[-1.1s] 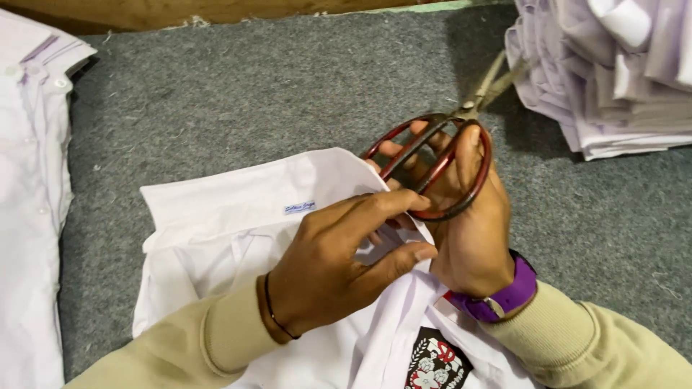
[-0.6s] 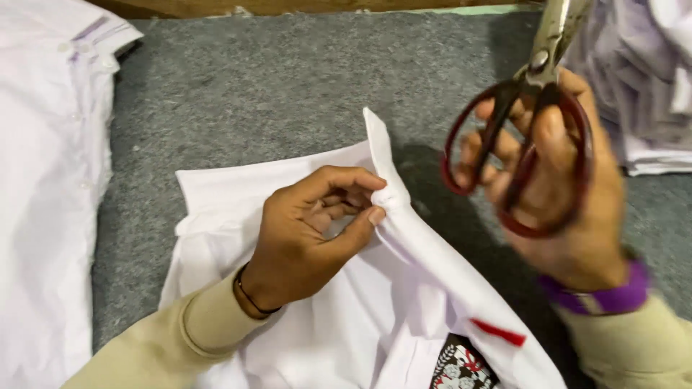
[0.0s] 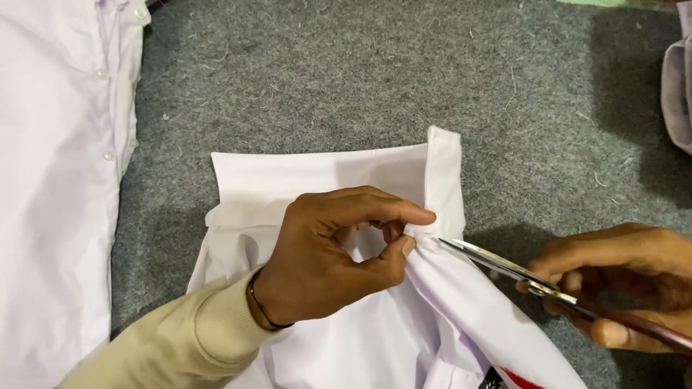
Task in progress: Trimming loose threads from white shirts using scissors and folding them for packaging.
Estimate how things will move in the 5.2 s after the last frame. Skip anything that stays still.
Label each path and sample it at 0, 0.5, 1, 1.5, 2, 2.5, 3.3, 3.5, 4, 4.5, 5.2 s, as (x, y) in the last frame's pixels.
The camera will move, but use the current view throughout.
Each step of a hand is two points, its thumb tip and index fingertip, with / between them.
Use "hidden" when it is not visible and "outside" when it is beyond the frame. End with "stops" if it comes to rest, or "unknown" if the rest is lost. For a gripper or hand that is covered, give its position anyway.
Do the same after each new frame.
red-handled scissors: (562, 299) (556, 295) (557, 300) (558, 300) (556, 292) (550, 285) (550, 279) (546, 277) (543, 278) (542, 275) (529, 275)
left hand: (406, 244)/(427, 216) (408, 249)/(425, 220) (408, 250)/(427, 223) (410, 248)/(427, 221) (420, 248)/(426, 222) (416, 253)/(431, 229) (422, 257)/(424, 222) (411, 242)/(430, 218) (395, 241)/(429, 223) (414, 245)/(428, 216) (406, 246)/(427, 216)
right hand: (596, 330)/(520, 290) (594, 324)/(512, 289) (593, 325)/(509, 292) (575, 320)/(505, 289) (552, 318)/(503, 283) (552, 323)/(506, 256) (553, 312)/(514, 250) (553, 313)/(512, 248) (556, 314)/(516, 248) (551, 311)/(518, 242) (543, 305)/(512, 241)

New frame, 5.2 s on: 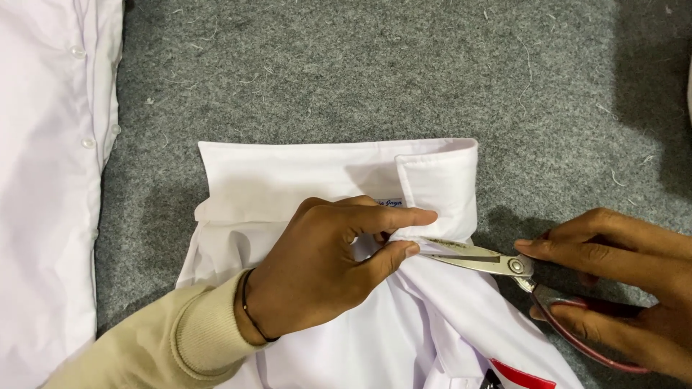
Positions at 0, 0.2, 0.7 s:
right hand: (552, 310)/(522, 242) (548, 306)/(520, 240) (536, 302)/(510, 239)

